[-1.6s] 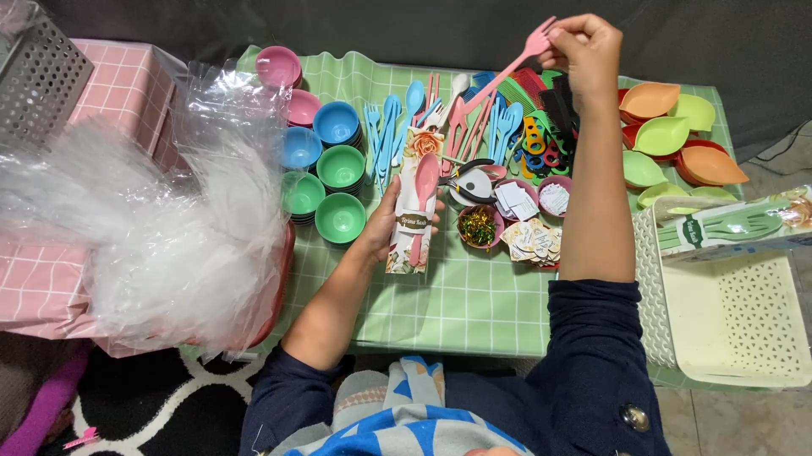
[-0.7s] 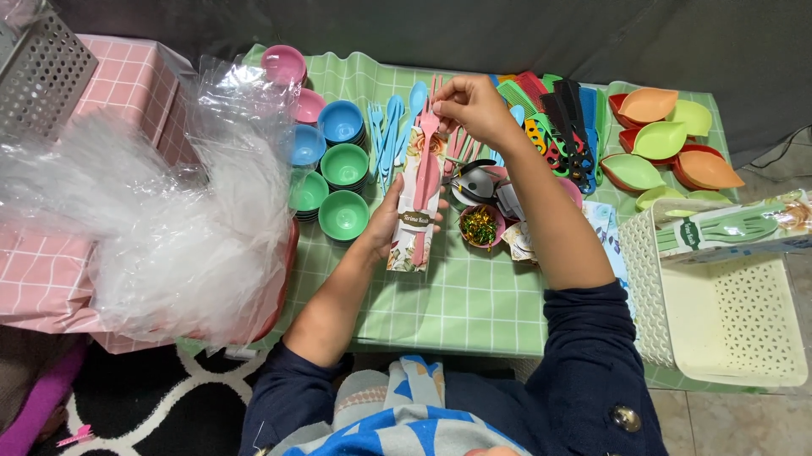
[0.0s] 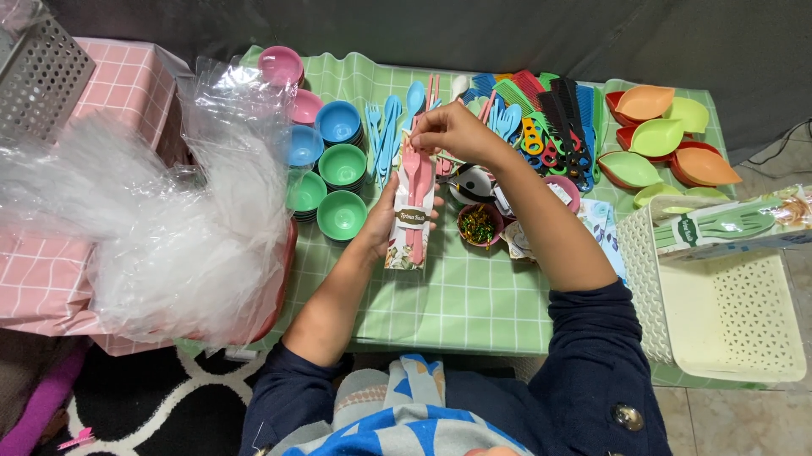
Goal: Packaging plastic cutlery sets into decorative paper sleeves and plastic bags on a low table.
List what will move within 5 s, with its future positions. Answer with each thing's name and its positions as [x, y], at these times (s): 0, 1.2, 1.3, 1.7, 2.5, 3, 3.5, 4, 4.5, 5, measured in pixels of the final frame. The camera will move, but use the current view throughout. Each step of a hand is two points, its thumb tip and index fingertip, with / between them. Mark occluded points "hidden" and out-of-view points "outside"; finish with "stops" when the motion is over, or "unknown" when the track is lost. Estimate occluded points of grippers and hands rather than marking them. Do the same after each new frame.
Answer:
floral cutlery sleeve with pink spoon in clear bag: [411, 206] [410, 201] [410, 201] [410, 200] [406, 197] [406, 197] [405, 197] [425, 218] [422, 213] [418, 213]
pink plastic fork: [414, 196] [408, 207] [408, 207] [407, 206] [405, 202] [405, 202] [404, 202] [423, 223] [422, 217] [418, 216]
pair of pink chopsticks: [475, 131] [475, 131] [469, 132] [471, 127] [490, 97] [441, 165] [429, 163] [459, 102] [422, 163] [414, 188]
left hand: [391, 168]/[433, 184] [391, 172]/[430, 184] [392, 172]/[430, 184] [391, 171]/[429, 183] [386, 171]/[424, 178] [382, 166]/[421, 182] [383, 165]/[422, 181] [413, 188]/[447, 201] [407, 181]/[441, 193] [401, 172]/[438, 199]
right hand: [418, 142]/[410, 144] [485, 103]/[494, 101] [479, 116]/[489, 108] [478, 114]/[500, 91] [499, 79]/[501, 69] [439, 174]/[433, 160] [431, 171]/[422, 134] [480, 73]/[497, 17] [431, 130]/[424, 95] [422, 145]/[412, 122]

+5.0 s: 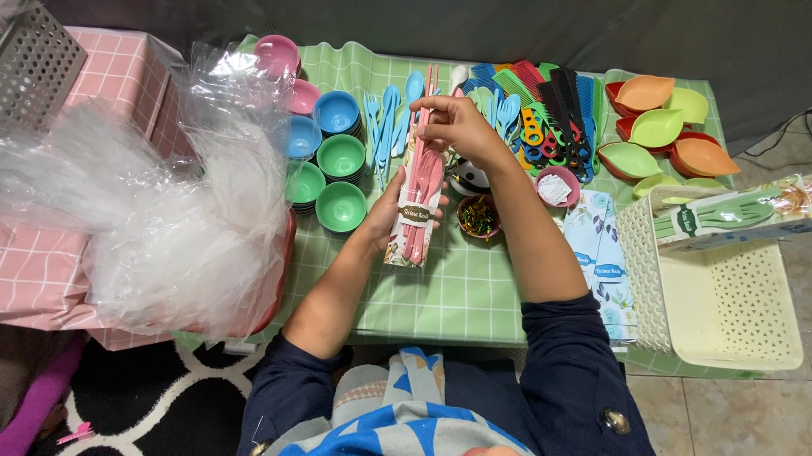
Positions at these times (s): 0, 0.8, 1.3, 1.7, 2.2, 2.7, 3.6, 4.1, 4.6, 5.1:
floral cutlery sleeve with pink spoon in clear bag: [417, 203] [419, 207] [418, 209] [422, 211] [437, 231] [446, 248] [437, 244] [423, 225] [420, 235] [420, 238]
pink plastic fork: [417, 205] [419, 212] [418, 214] [422, 213] [437, 234] [446, 251] [437, 246] [423, 229] [420, 239] [420, 242]
pair of pink chopsticks: [416, 175] [414, 202] [411, 206] [415, 207] [429, 229] [438, 248] [430, 242] [415, 223] [413, 235] [412, 237]
left hand: [401, 161]/[438, 188] [435, 202]/[439, 192] [429, 201]/[442, 188] [406, 174]/[426, 179] [421, 185]/[433, 181] [428, 199]/[438, 199] [422, 196]/[428, 200] [438, 208]/[445, 206] [432, 204]/[441, 205] [437, 216]/[442, 213]
right hand: [422, 133]/[412, 109] [432, 139]/[417, 133] [442, 142]/[420, 135] [443, 142]/[427, 140] [438, 165]/[427, 166] [436, 177]/[421, 182] [438, 182]/[422, 184] [442, 158]/[428, 156] [435, 176]/[418, 174] [435, 176]/[421, 175]

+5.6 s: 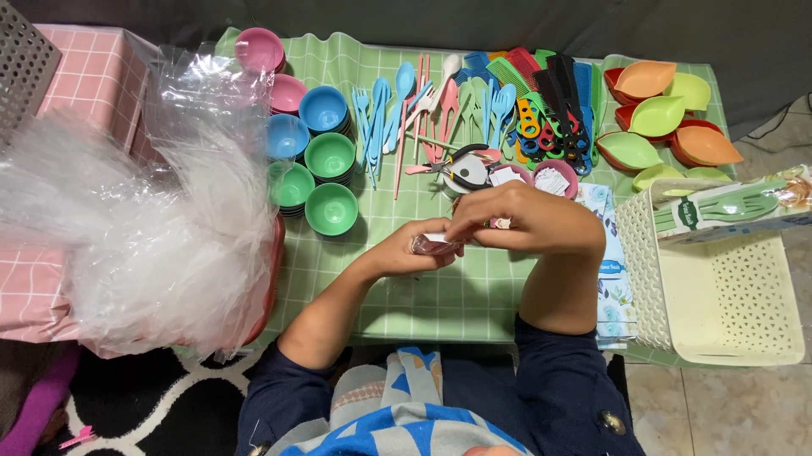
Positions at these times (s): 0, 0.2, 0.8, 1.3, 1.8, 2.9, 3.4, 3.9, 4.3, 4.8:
floral cutlery sleeve with pink spoon in clear bag: [435, 246] [431, 239] [423, 219] [430, 218] [436, 236] [428, 201] [430, 224] [417, 231] [414, 228] [418, 220]
pink plastic fork: hidden hidden hidden hidden hidden [428, 203] [430, 226] [417, 235] [413, 233] [415, 226]
pair of pink chopsticks: hidden hidden hidden hidden hidden hidden [423, 221] [408, 234] stops
left hand: [452, 258]/[459, 239] [445, 250]/[447, 220] [434, 240]/[421, 190] [436, 251]/[431, 242] [430, 242]/[428, 238] [441, 217]/[411, 178] [431, 215]/[440, 203] [412, 191]/[445, 213] [407, 176]/[442, 210] [406, 184]/[440, 203]
right hand: [467, 232]/[451, 245] [450, 230]/[434, 230] [431, 215]/[426, 210] [452, 221]/[447, 220] [448, 226]/[452, 231] [451, 168]/[433, 160] [462, 154]/[440, 154] [436, 156]/[426, 153] [425, 157]/[419, 138] [440, 145]/[432, 136]

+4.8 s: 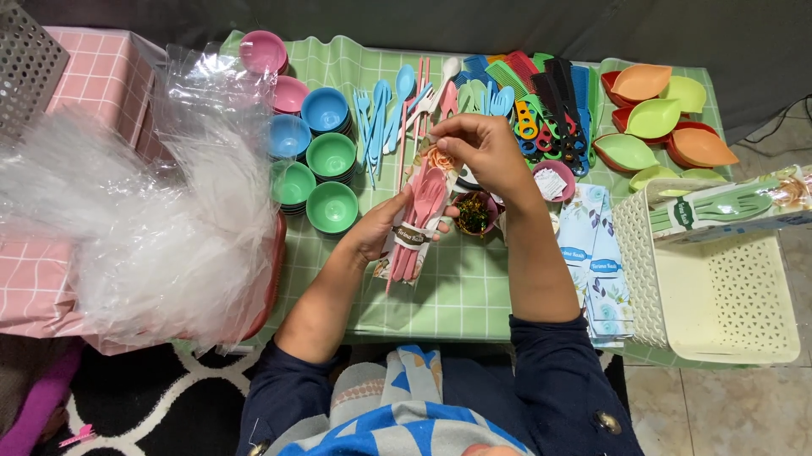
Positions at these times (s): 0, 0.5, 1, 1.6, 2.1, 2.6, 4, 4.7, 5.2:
floral cutlery sleeve with pink spoon in clear bag: [419, 218] [408, 225] [410, 226] [405, 235] [408, 224] [402, 243] [420, 219] [432, 189] [431, 184]
pink plastic fork: [416, 224] [407, 232] [408, 232] [404, 239] [407, 229] [401, 248] hidden hidden hidden
pair of pink chopsticks: [405, 229] [396, 237] [399, 237] [393, 250] [393, 258] [389, 268] hidden hidden hidden
left hand: [408, 182]/[441, 202] [390, 170]/[433, 206] [393, 171]/[433, 210] [401, 175]/[430, 212] [410, 181]/[434, 205] [408, 187]/[430, 188] [440, 232]/[443, 209] [446, 212]/[426, 179] [445, 210]/[422, 176]
right hand: [441, 144]/[433, 135] [431, 169]/[424, 177] [426, 175]/[421, 165] [443, 169]/[428, 168] [440, 158]/[429, 148] [429, 176]/[414, 174] [423, 180]/[424, 178] [450, 181]/[459, 176] [445, 179]/[446, 183]

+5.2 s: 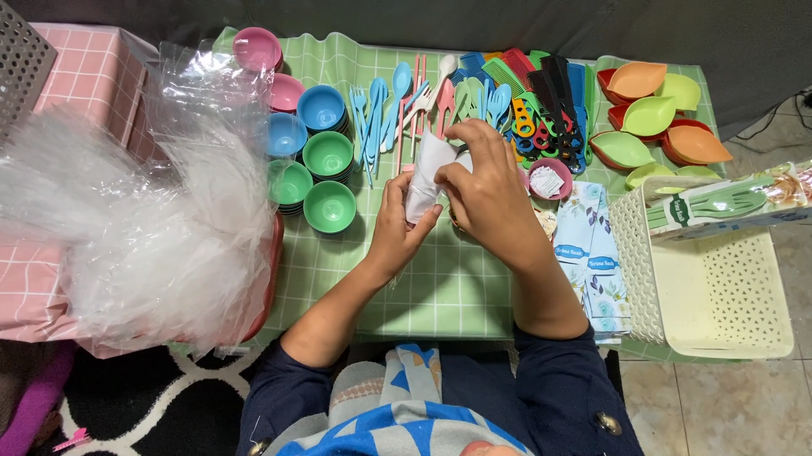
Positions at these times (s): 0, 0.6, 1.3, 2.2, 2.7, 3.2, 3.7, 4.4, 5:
floral cutlery sleeve with pink spoon in clear bag: [428, 181] [427, 174] [421, 173] [441, 192] [413, 230] [426, 205] [416, 188] [422, 172] [428, 159]
left hand: [441, 208]/[418, 174] [441, 207]/[413, 174] [436, 207]/[410, 169] [445, 224]/[434, 188] [412, 195]/[436, 208] [365, 184]/[431, 160] [418, 200]/[423, 185] [414, 188]/[415, 166] [407, 175]/[402, 145]
right hand: [441, 177]/[442, 180] [439, 173]/[435, 174] [421, 173]/[424, 181] [471, 158]/[464, 163] [449, 163]/[423, 153] [448, 178]/[442, 179] [436, 164]/[427, 153] [437, 158]/[437, 116] [458, 133]/[454, 133]

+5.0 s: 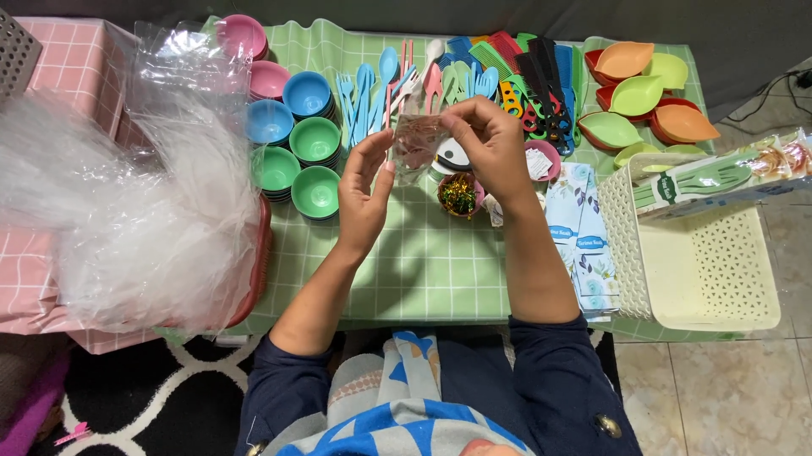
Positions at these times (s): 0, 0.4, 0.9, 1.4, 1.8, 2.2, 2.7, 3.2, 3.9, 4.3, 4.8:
floral cutlery sleeve with pink spoon in clear bag: [416, 146] [417, 158] [437, 162] [437, 163] [441, 159] [452, 150] [434, 165] [431, 158] stops
left hand: [395, 163]/[388, 132] [408, 131]/[410, 122] [436, 126]/[431, 114] [434, 122]/[433, 121] [440, 128]/[439, 127] [439, 140]/[442, 133] [438, 123]/[434, 118] [427, 117]/[423, 112] stops
right hand: [446, 119]/[441, 118] [443, 125]/[441, 125] [443, 102]/[443, 108] [449, 95]/[449, 105] [453, 93]/[454, 105] [473, 73]/[469, 82] [507, 70]/[491, 69] outside [771, 238]/[785, 227] [757, 239]/[805, 233] [556, 153]/[582, 104]

